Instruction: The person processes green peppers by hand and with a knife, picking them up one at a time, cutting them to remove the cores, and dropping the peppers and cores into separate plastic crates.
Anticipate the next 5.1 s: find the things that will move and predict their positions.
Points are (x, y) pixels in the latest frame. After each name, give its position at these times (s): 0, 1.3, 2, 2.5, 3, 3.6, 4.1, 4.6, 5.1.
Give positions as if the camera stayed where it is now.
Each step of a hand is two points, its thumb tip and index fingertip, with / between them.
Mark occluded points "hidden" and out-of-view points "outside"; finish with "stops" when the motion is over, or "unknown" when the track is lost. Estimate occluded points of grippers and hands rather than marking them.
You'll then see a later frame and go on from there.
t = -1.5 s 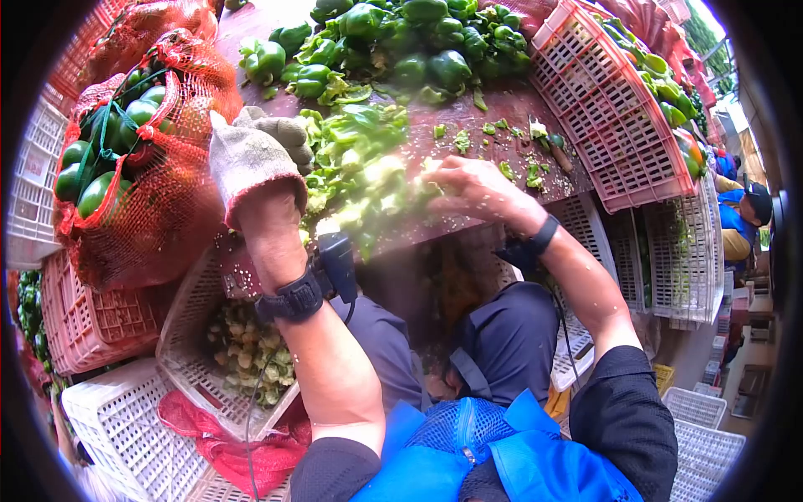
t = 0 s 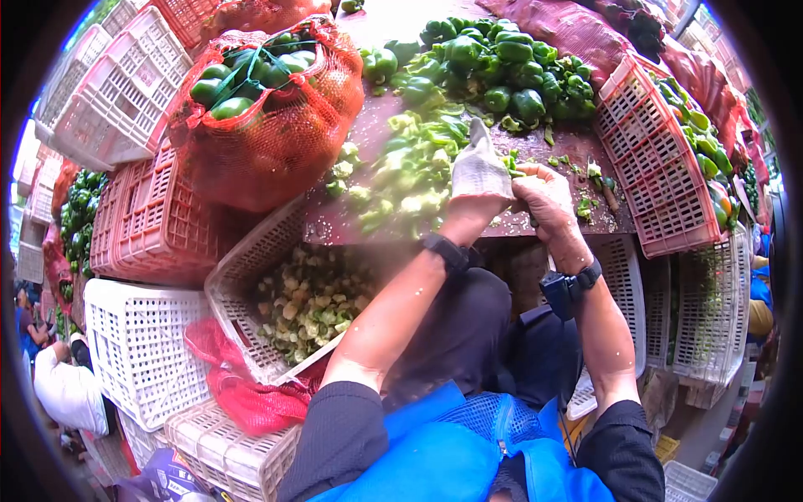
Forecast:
heap of pale pepper cores: (408, 188) (430, 191) (330, 274) stops
green pepper chunk: hidden hidden hidden (398, 147) (398, 147) (417, 160) (422, 170) (428, 180) (428, 180)
left hand: (500, 184)/(496, 144) (395, 188)/(402, 173) (298, 274)/(293, 251) (387, 167)/(390, 157) (308, 254)/(306, 235) (401, 143)/(407, 127) (423, 183)/(435, 175) (393, 94)/(400, 82) (425, 115)/(427, 112)
right hand: (510, 182)/(511, 170) (454, 233)/(463, 165) (385, 199)/(384, 186) (386, 198)/(390, 160) (337, 253)/(323, 227) (480, 173)/(465, 151) (503, 139)/(501, 106) (517, 120)/(511, 107) (488, 150)/(470, 122)

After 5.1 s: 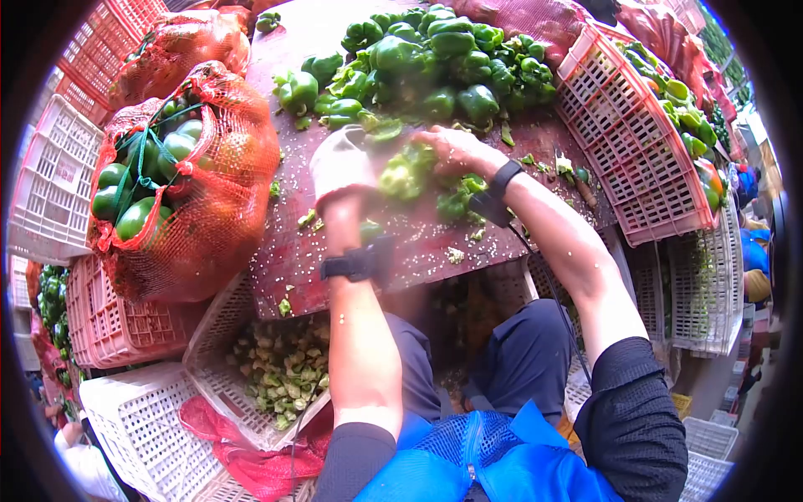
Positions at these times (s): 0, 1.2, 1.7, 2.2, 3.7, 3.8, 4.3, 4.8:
left hand: (354, 147)/(358, 141) (381, 149)/(377, 135) (357, 152)/(359, 139) (362, 154)/(366, 142) (373, 153)/(386, 151) (375, 156)/(388, 152) (303, 147)/(317, 128) (379, 228)/(379, 227)
right hand: (437, 168)/(411, 138) (551, 222)/(552, 190) (490, 202)/(482, 179) (480, 207)/(467, 186) (488, 217)/(483, 206) (486, 218)/(482, 210) (581, 241)/(584, 226) (555, 177)/(557, 157)

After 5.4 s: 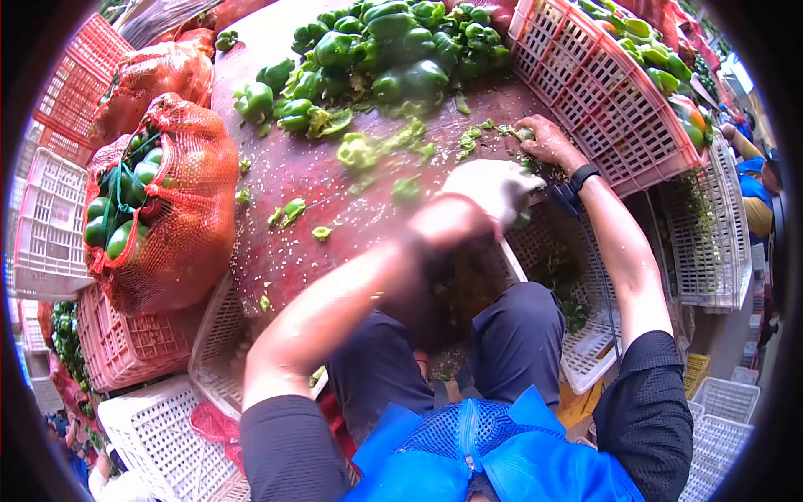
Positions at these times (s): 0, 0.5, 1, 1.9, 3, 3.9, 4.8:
pale green pepper core piece: (358, 152) (358, 153) (362, 180) (349, 203) (349, 203) (349, 203) hidden
left hand: (518, 208)/(527, 192) (335, 141)/(344, 130) (357, 169)/(367, 155) (438, 165)/(426, 143) (587, 211)/(593, 195) (530, 104)/(523, 104) (356, 233)/(362, 229)
right hand: (525, 139)/(521, 125) (514, 183)/(521, 156) (415, 218)/(404, 165) (435, 180)/(434, 160) (619, 233)/(612, 224) (563, 158)/(565, 148) (476, 246)/(472, 206)

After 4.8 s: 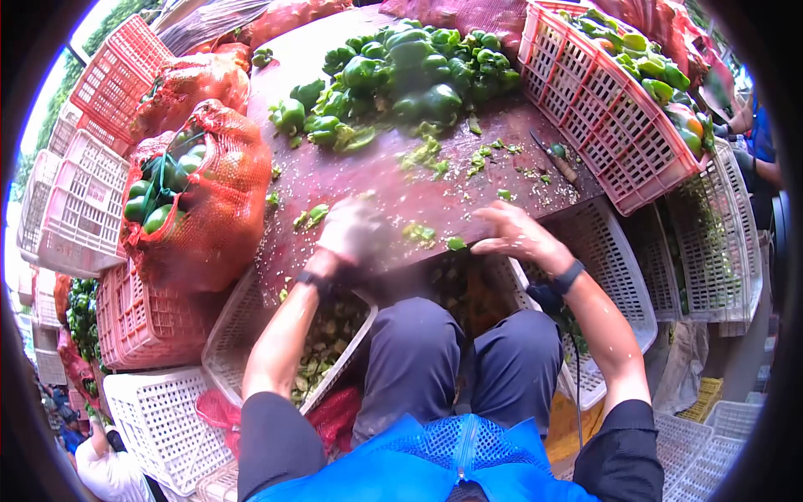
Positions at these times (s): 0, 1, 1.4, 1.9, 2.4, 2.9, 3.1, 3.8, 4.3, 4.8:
small green bell pepper: (322, 131) (322, 131) (331, 147) (343, 167) (344, 166) (344, 166) (344, 166) (344, 166) (424, 151) (491, 141)
handful of green pepper scraps: (354, 138) (354, 138) (377, 134) (406, 130) (418, 133) (503, 124) (578, 122) hidden hidden hidden
left hand: (372, 237)/(378, 233) (309, 193)/(317, 178) (330, 123)/(337, 114) (340, 161)/(349, 153) (390, 191)/(400, 188) (438, 172)/(445, 169) (507, 190)/(510, 187) (328, 212)/(337, 202) (295, 109)/(294, 112) (328, 90)/(330, 88)
right hand: (480, 252)/(477, 215) (357, 212)/(341, 188) (349, 139)/(346, 118) (407, 142)/(407, 137) (416, 149)/(412, 141) (496, 137)/(497, 133) (564, 131)/(566, 126) (355, 174)/(349, 149) (427, 166)/(421, 136) (493, 156)/(497, 122)

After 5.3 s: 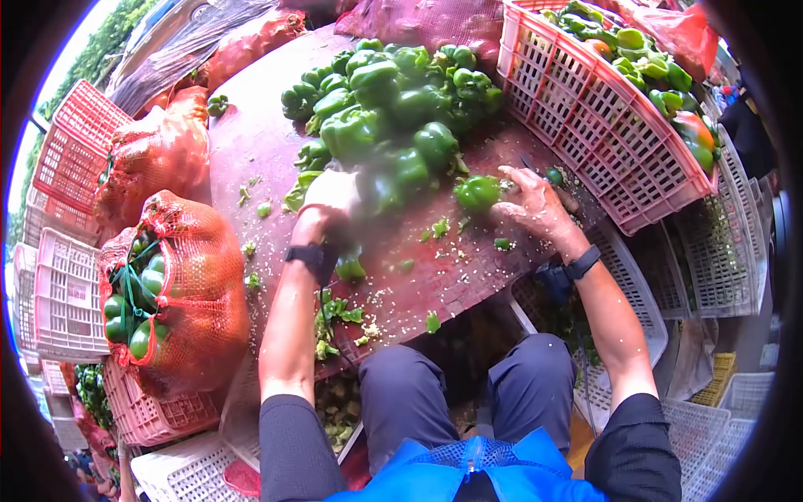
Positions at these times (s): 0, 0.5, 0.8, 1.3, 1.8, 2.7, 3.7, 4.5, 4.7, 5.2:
curved knife with wooden handle: (561, 193) (561, 193) (545, 187) (518, 173) (557, 218) (592, 276) (610, 251) (624, 271) (631, 273) (626, 268)
small green bell pepper: (478, 193) (478, 193) (478, 193) (495, 193) (519, 216) (545, 243) (573, 263) (578, 277) (583, 285) (588, 284)
large green bell pepper: (381, 192) (350, 224) (393, 256) stops
lobed green bell pepper: (351, 132) (350, 159) (402, 171) (406, 176) stops
left hand: (345, 195)/(344, 194) (324, 190)/(323, 183) (369, 215)/(371, 209) (419, 212)/(435, 186) (493, 221)/(489, 214) (559, 239)/(555, 236) (584, 263)/(585, 241) (580, 280)/(568, 264) (582, 293)/(574, 261) (591, 280)/(587, 263)
right hand: (502, 207)/(505, 171) (563, 201)/(563, 177) (561, 199)/(565, 187) (520, 201)/(529, 174) (532, 247)/(526, 201) (587, 298)/(588, 298) (587, 293)/(602, 263) (598, 306)/(600, 276) (605, 310)/(609, 278) (602, 282)/(607, 273)

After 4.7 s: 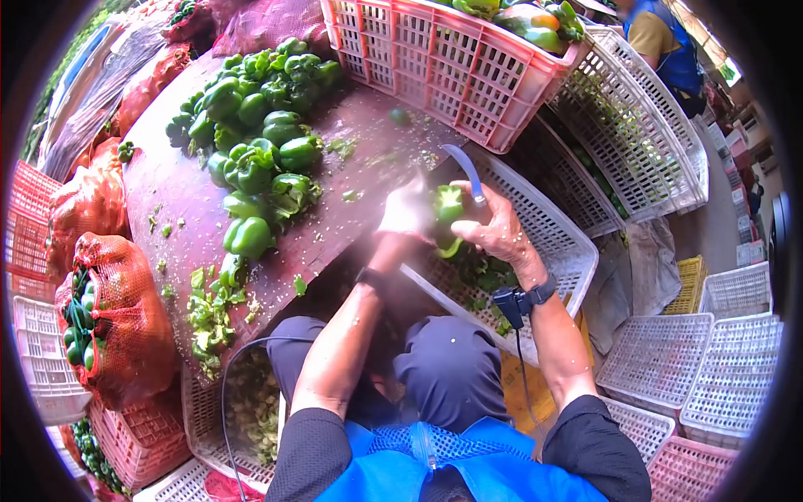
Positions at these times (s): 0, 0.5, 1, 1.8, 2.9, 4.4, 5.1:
curved knife with wooden handle: (472, 177) (478, 178) (462, 178) (371, 168) (261, 170) hidden hidden
large green bell pepper: (248, 237) (248, 237) (248, 237) (248, 237) (278, 214) (337, 179) (350, 185)
left hand: (448, 221)/(432, 191) (449, 204)/(438, 188) (453, 203)/(441, 169) (381, 184)/(374, 183) (250, 211)/(262, 199) (343, 192)/(319, 161) (328, 159)/(343, 160)
right hand: (454, 225)/(454, 192) (456, 200)/(462, 191) (451, 220)/(457, 213) (370, 212)/(362, 186) (265, 203)/(265, 210) (339, 211)/(343, 176) (426, 190)/(422, 172)

